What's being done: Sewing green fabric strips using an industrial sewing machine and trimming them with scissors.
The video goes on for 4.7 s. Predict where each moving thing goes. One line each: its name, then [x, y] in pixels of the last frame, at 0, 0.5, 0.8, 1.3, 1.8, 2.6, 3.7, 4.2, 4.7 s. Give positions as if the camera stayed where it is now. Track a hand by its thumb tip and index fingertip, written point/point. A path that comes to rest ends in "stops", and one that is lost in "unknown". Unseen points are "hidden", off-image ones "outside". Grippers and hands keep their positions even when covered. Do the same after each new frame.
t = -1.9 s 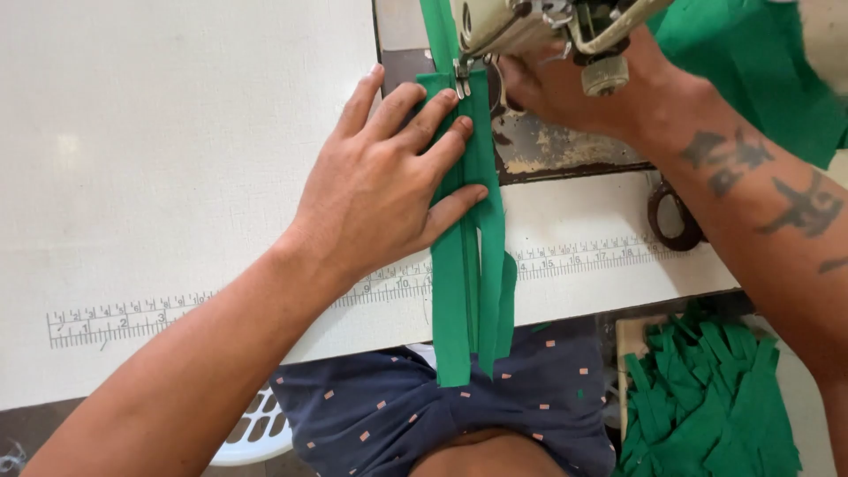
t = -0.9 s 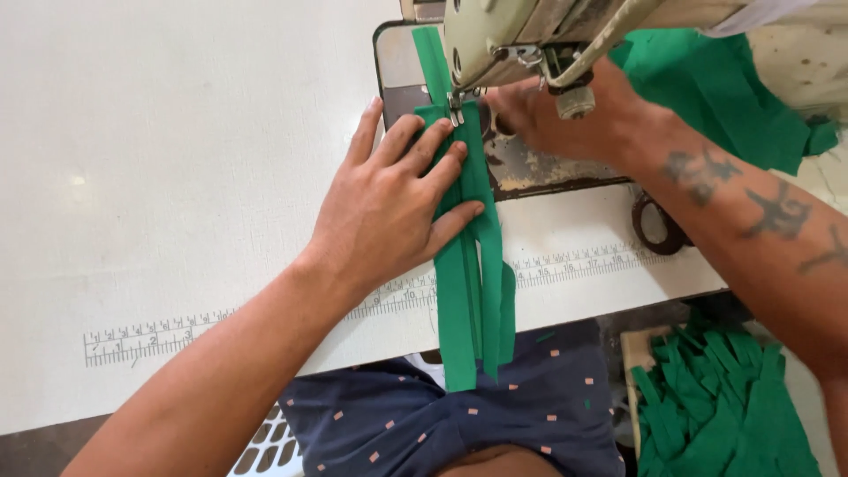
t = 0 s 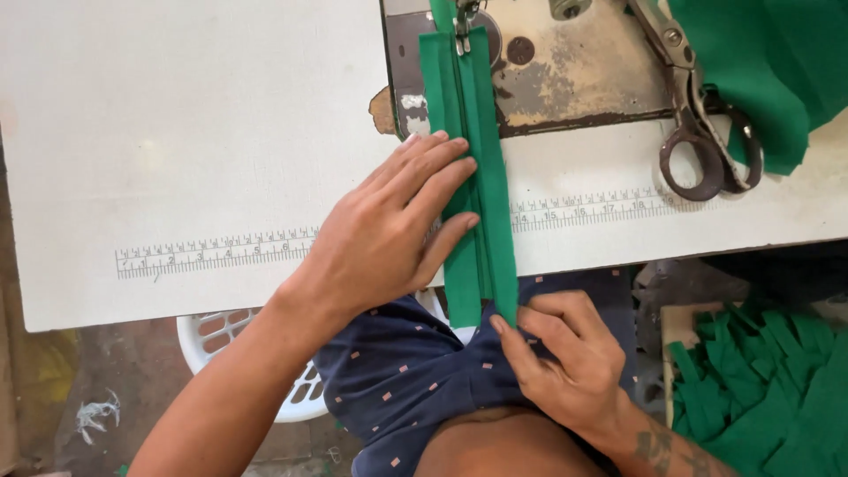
green zipper with fabric strips sewn on both sides: [477, 166] [477, 162] [476, 159] [470, 164] [469, 119] [460, 84] stops
left hand: [477, 219]/[474, 166] [490, 227]/[477, 173] [494, 225]/[475, 180] [478, 229]/[471, 171] [474, 206]/[455, 152] [464, 159]/[465, 120] [475, 191]/[478, 153] [486, 196]/[477, 164] [476, 204]/[481, 169]
right hand: [499, 319]/[512, 318] [497, 318]/[510, 323] [533, 306]/[545, 294] [484, 228]/[473, 146] [485, 195]/[470, 126] [533, 162]/[554, 91] [492, 234]/[507, 235] [492, 234]/[504, 236] [491, 178]/[488, 107]

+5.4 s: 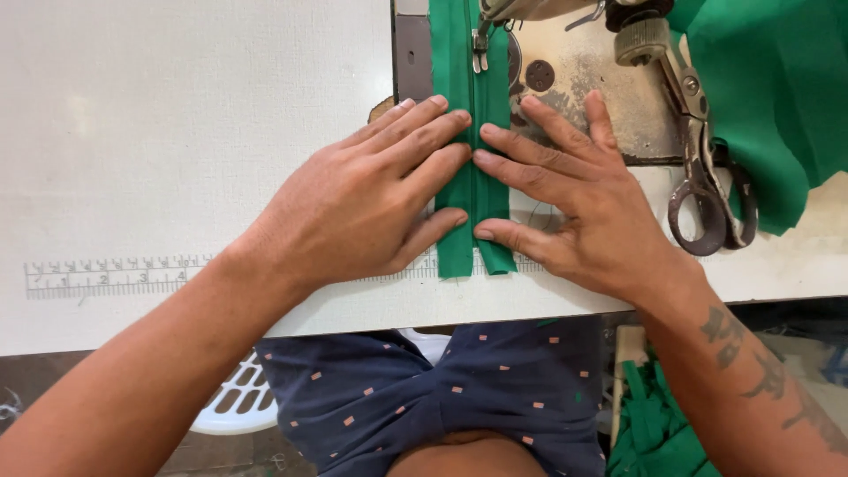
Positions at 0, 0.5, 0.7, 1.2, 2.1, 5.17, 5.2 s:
green zipper with fabric strips sewn on both sides: [473, 106] [473, 88] [471, 59] [462, 37] [463, 40] [215, 174] [214, 179]
left hand: [464, 217]/[462, 148] [462, 212]/[461, 154] [460, 179]/[459, 125] [459, 173]/[460, 128] [438, 193]/[457, 170] [401, 253]/[331, 141] [408, 259]/[325, 146]
right hand: [484, 232]/[477, 158] [486, 231]/[476, 165] [488, 202]/[476, 137] [479, 185]/[476, 126] [477, 237]/[477, 183] unknown

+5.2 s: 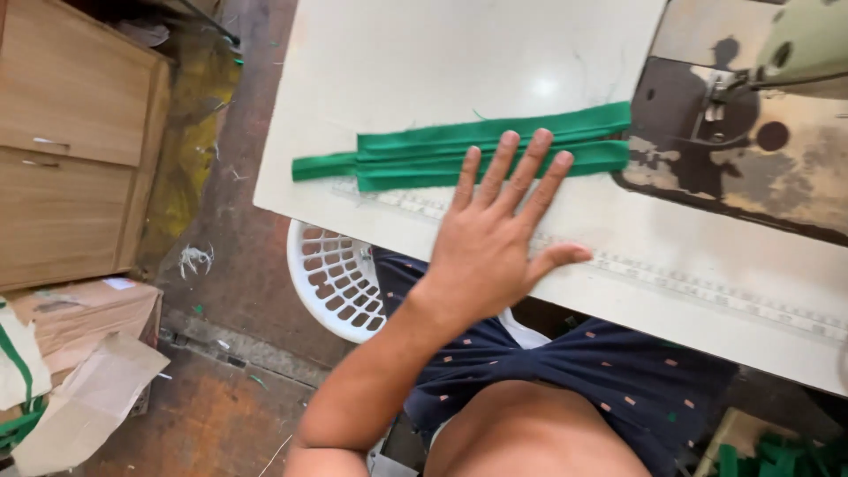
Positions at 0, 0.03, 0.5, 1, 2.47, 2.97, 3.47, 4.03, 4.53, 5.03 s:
green zipper with fabric strips sewn on both sides: [470, 154] [469, 158] [485, 228] [496, 232] [636, 300] outside hidden hidden hidden hidden
large metal tailor's scissors: hidden hidden [745, 421] [667, 379] outside stops
narrow green zipper: hidden hidden hidden hidden hidden hidden outside [769, 427] [594, 195] [594, 195]
left hand: [590, 259]/[569, 153] [593, 266]/[564, 157] [615, 331]/[566, 218] [622, 331]/[566, 225] unknown

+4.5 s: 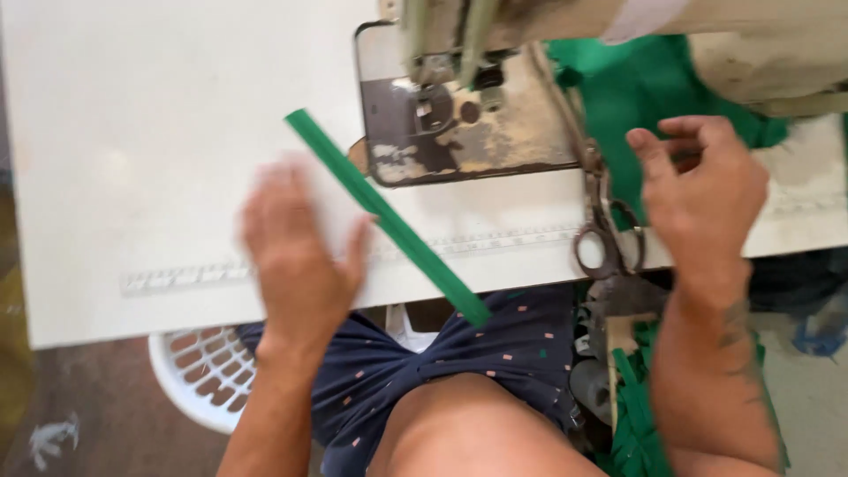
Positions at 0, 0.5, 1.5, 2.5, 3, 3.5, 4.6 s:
folded green fabric strip: hidden hidden [406, 347] [415, 338] [395, 283] [339, 292] [401, 310]
left hand: [361, 215]/[289, 168] [361, 204]/[312, 149] [416, 348]/[434, 329] [415, 361]/[424, 345] [391, 282]/[390, 283] [334, 269]/[334, 266] [386, 335]/[377, 290]

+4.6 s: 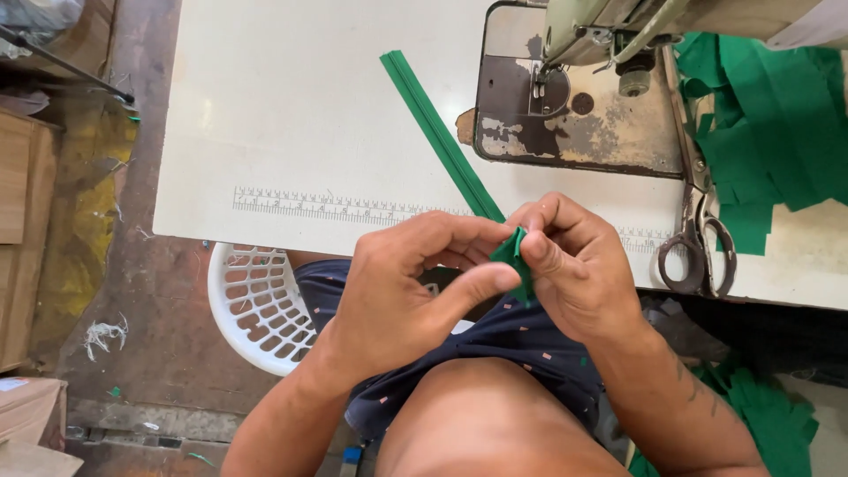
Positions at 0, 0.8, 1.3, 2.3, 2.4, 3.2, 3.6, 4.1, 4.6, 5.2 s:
narrow green zipper: [454, 159] [454, 159] [454, 159] [467, 168] [466, 166] [477, 187] [465, 174] [516, 168] [516, 160] [538, 154]
folded green fabric strip: [514, 262] [520, 288] [506, 254] [477, 218] [477, 218] [472, 210] [473, 217] [509, 215] [507, 195] [518, 190]
left hand: [511, 275]/[506, 234] [524, 265]/[519, 238] [469, 144]/[466, 156] [422, 126]/[420, 131] [421, 128]/[420, 133] [425, 117]/[413, 116] [458, 169]/[410, 125] [514, 173]/[492, 107] [519, 162]/[493, 104] [537, 159]/[528, 91]
right hand: [529, 240]/[533, 243] [531, 250]/[532, 239] [529, 309]/[528, 302] [527, 310]/[548, 298] [528, 307]/[548, 295] [526, 308]/[560, 285] [526, 310]/[558, 290] [522, 354]/[539, 330] [509, 181]/[504, 129] [516, 183]/[531, 126]

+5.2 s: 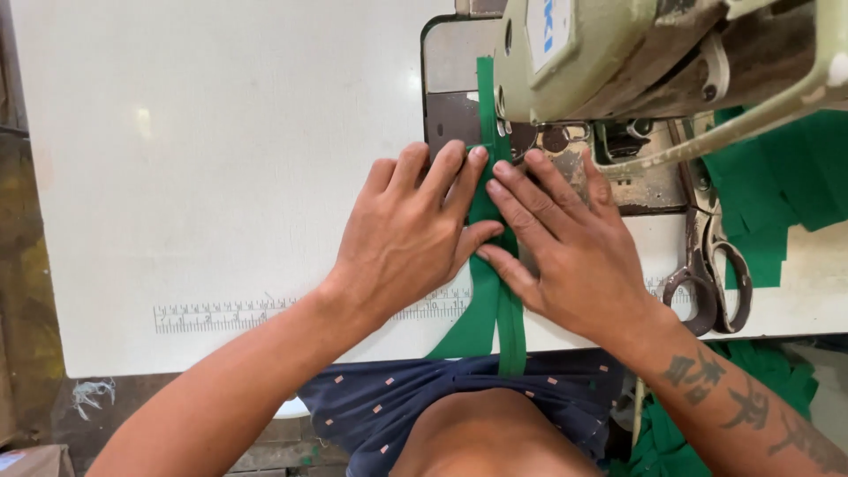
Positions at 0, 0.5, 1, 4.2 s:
narrow green zipper: [501, 219] [514, 209] [514, 208] [508, 214]
left hand: [500, 223]/[477, 148] [503, 196]/[483, 121] [505, 195]/[481, 119] [488, 249]/[452, 186]
right hand: [481, 249]/[488, 183] [489, 225]/[498, 160] [489, 227]/[498, 160] unknown

